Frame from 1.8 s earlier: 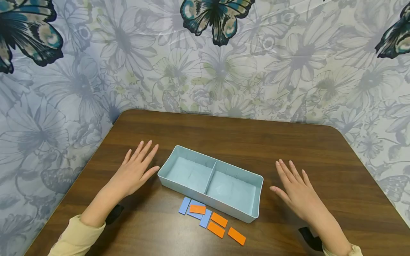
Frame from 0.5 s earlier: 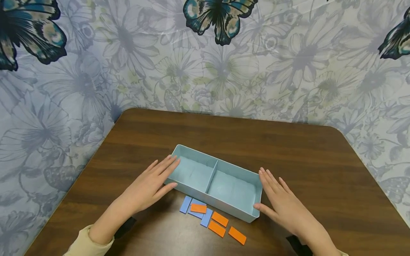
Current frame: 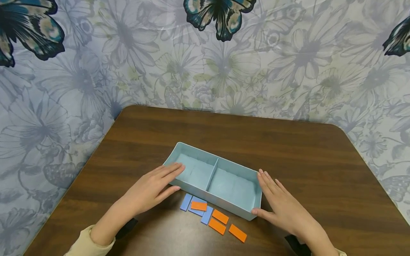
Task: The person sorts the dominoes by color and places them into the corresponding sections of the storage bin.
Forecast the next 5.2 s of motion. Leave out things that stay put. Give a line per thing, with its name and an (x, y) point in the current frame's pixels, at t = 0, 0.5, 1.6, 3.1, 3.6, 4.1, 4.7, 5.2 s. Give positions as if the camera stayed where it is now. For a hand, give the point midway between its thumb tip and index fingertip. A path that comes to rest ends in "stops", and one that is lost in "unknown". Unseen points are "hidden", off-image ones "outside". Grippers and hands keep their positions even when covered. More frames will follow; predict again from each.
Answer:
blue domino: (186, 202) (186, 202) (186, 203) (182, 205) (187, 198) (194, 180) (200, 170) (204, 173)
left hand: (181, 180) (180, 197) (185, 205) (183, 208) (188, 201) (194, 182) (201, 171) (205, 176)

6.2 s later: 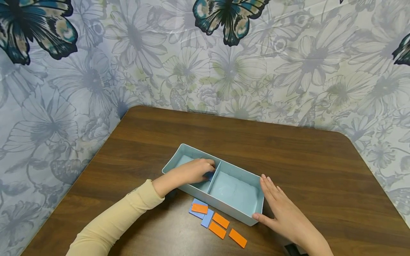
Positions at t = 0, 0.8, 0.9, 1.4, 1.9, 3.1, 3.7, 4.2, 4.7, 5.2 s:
orange domino: (200, 208) (200, 208) (200, 208) (200, 208) (200, 208) (201, 209) (200, 212) (199, 213) (200, 215) (214, 222)
left hand: (212, 178) (211, 178) (211, 178) (206, 171) (198, 183) (198, 213) (201, 214) (201, 215) (201, 216) (215, 224)

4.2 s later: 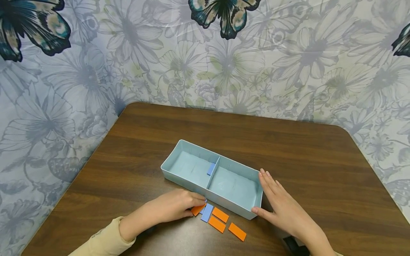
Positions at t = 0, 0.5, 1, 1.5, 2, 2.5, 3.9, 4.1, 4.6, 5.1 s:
orange domino: (198, 209) (199, 210) (213, 217) (225, 194) (225, 177) (225, 178) hidden hidden hidden hidden
left hand: (199, 211) (200, 212) (214, 219) (226, 196) (225, 183) (222, 182) (222, 185) (223, 184) stops

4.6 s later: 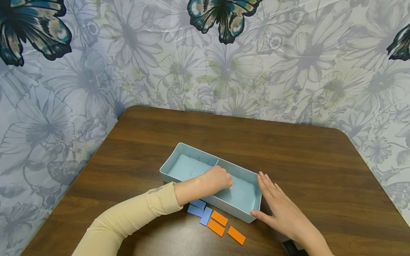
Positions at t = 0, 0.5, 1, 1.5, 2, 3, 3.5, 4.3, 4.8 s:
blue domino: (195, 210) (195, 210) (195, 210) (195, 210) (195, 210) (195, 210) (193, 217) stops
left hand: (222, 186) (223, 185) (225, 180) (215, 173) (193, 179) (189, 213) (188, 222) (193, 223) (192, 221)

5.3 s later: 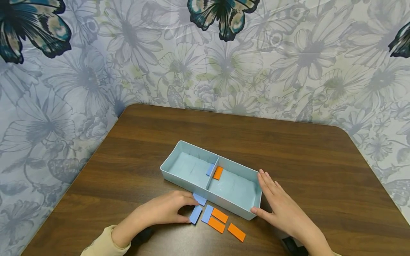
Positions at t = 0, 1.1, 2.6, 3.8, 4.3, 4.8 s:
blue domino: (195, 214) (199, 182) (203, 167) (205, 168) stops
left hand: (194, 216) (196, 184) (201, 168) (201, 172) stops

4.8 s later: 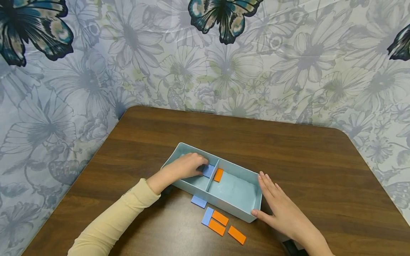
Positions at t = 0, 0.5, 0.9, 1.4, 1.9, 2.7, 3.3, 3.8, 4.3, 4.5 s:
left hand: (204, 172) (204, 173) (204, 173) (203, 170) (203, 171) (205, 186) (206, 203) (208, 214) (207, 216) (207, 218)

